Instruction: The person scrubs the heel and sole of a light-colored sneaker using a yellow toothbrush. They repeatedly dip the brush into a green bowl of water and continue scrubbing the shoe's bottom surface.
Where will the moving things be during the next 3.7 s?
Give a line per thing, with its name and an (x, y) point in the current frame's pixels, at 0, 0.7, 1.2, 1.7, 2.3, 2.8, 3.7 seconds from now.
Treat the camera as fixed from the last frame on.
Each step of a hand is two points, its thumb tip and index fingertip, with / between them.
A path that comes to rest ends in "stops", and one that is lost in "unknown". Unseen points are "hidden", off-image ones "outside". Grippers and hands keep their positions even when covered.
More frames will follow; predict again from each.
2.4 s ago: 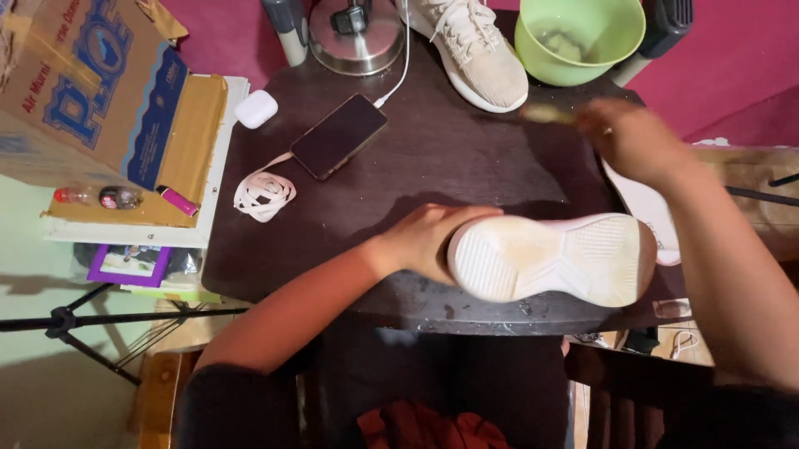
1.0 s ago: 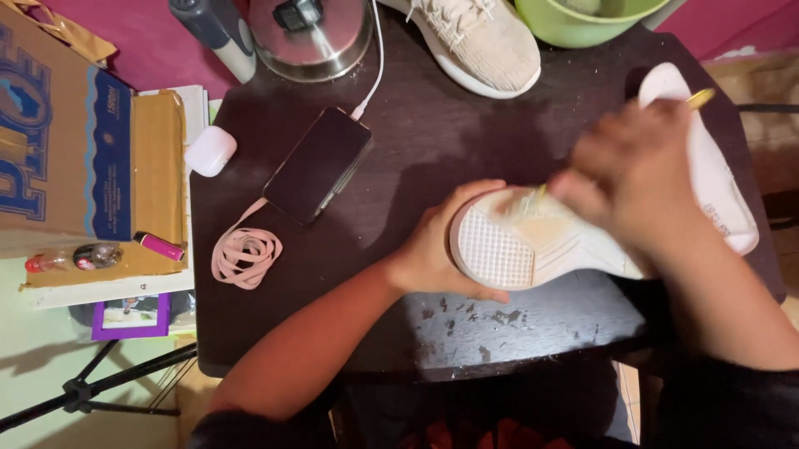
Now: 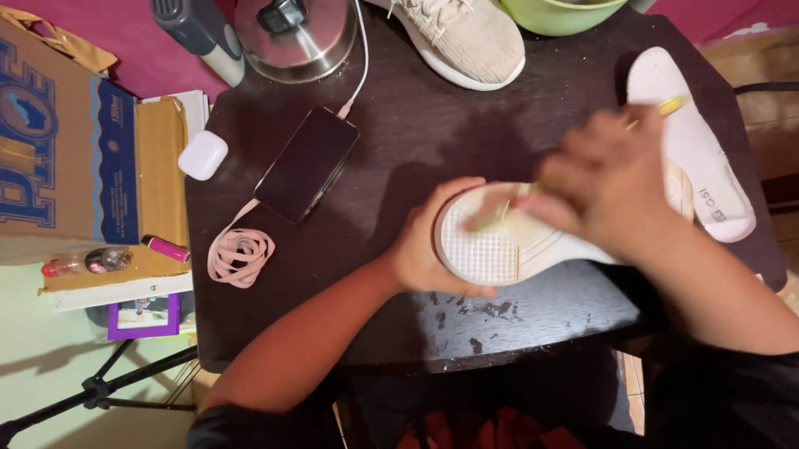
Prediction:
yellow toothbrush: (562, 172) (582, 161) (571, 172) (561, 201) (587, 166) (560, 204) (567, 159)
left hand: (487, 295)/(474, 181) (484, 287)/(468, 177) (485, 297)/(473, 183) (484, 296)/(474, 182) (487, 303)/(477, 187) (481, 312)/(476, 188) (488, 314)/(475, 193)
right hand: (517, 205)/(557, 188) (536, 215)/(565, 180) (535, 226)/(563, 190) (531, 247)/(538, 201) (543, 227)/(567, 188) (534, 254)/(550, 210) (524, 201)/(562, 178)

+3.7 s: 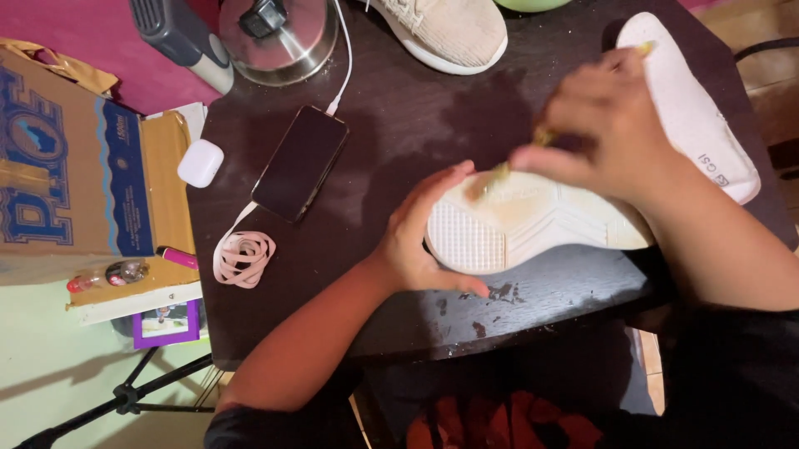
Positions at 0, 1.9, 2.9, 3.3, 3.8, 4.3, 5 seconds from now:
yellow toothbrush: (549, 135) (532, 123) (523, 168) (536, 132) (537, 110) (539, 115) (518, 149)
light sneaker with white treaded sole: (547, 215) (541, 204) (523, 212) (529, 199) stops
right hand: (508, 181)/(547, 155) (496, 139)/(525, 128) (508, 186)/(528, 168) (510, 167)/(531, 151) (506, 148)/(542, 144) (501, 155)/(544, 146) (499, 184)/(510, 166)

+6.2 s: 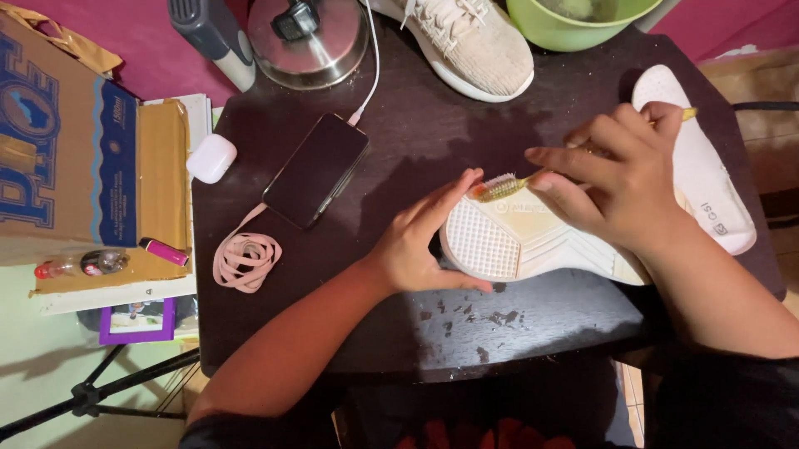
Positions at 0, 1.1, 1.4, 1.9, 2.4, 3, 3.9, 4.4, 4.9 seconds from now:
yellow toothbrush: (574, 162) (554, 181) (547, 196) (545, 206) (551, 217) (564, 198) (576, 200) (581, 190) (575, 181)
left hand: (487, 295)/(466, 175) (486, 291)/(465, 173) (486, 291)/(467, 175) (489, 292)/(469, 176) (487, 291)/(468, 178) (490, 289)/(469, 177) (492, 293)/(475, 184) (494, 293)/(476, 187) (496, 290)/(477, 194)
right hand: (530, 198)/(526, 169) (521, 186)/(539, 204) (519, 193)/(530, 206) (526, 202)/(522, 208) (532, 217)/(544, 232) (538, 229)/(536, 218) (559, 231)/(597, 216) (555, 224)/(575, 210) (550, 203)/(565, 189)

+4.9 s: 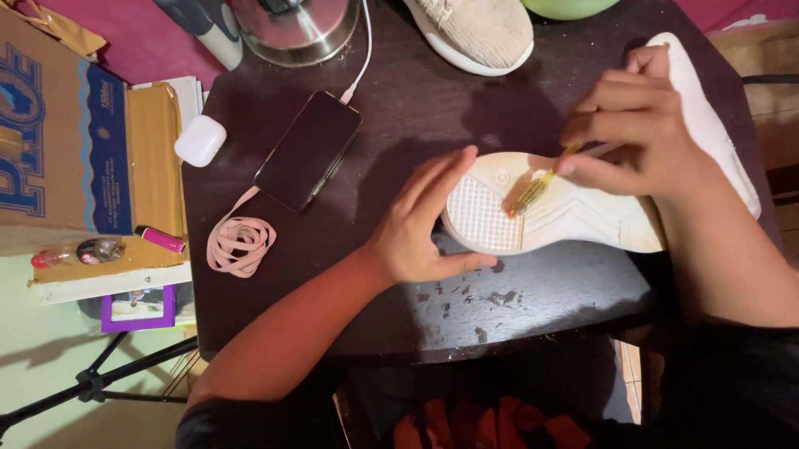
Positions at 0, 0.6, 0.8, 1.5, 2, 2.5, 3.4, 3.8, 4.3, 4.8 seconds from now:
yellow toothbrush: (574, 150) (586, 120) (592, 120) (570, 168) (578, 145) (592, 127) (609, 116) (586, 128) (540, 149) (600, 118)
left hand: (493, 265)/(472, 166) (501, 258)/(498, 244) (499, 261)/(499, 248) (500, 258)/(497, 242) (498, 257)/(495, 238) (501, 258)/(499, 243) (504, 261)/(507, 251) (504, 263)/(506, 249) (505, 262)/(505, 244) (504, 254)/(501, 238)
right hand: (548, 174)/(565, 159) (558, 133)/(577, 133) (565, 141)/(572, 144) (562, 181)/(556, 175) (571, 162)/(584, 152) (568, 149)/(586, 145) (558, 133)/(588, 139) (551, 137)/(574, 144) (550, 150)/(543, 163) (587, 136)/(585, 155)

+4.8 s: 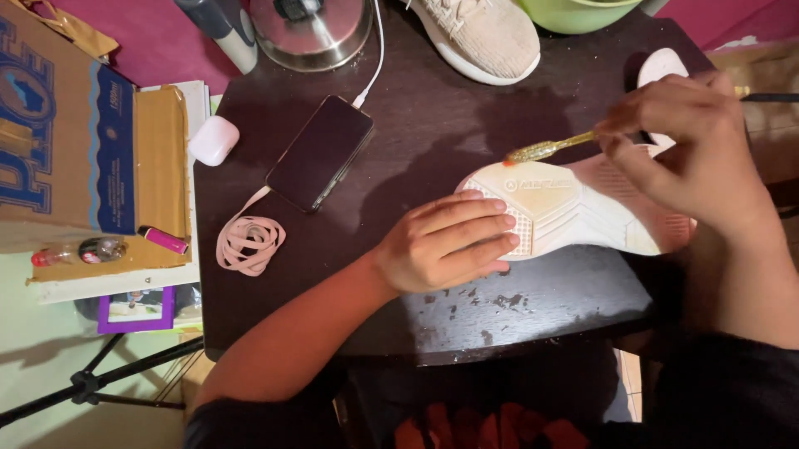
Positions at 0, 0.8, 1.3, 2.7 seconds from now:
yellow toothbrush: (609, 131) (582, 156) (576, 186) (568, 189)
left hand: (514, 259)/(513, 242) (514, 256)/(514, 239) (513, 260)/(513, 242) (507, 261)/(482, 247)
right hand: (596, 147)/(594, 165) (568, 167)/(570, 175) (578, 184)/(583, 192) (555, 199)/(578, 201)

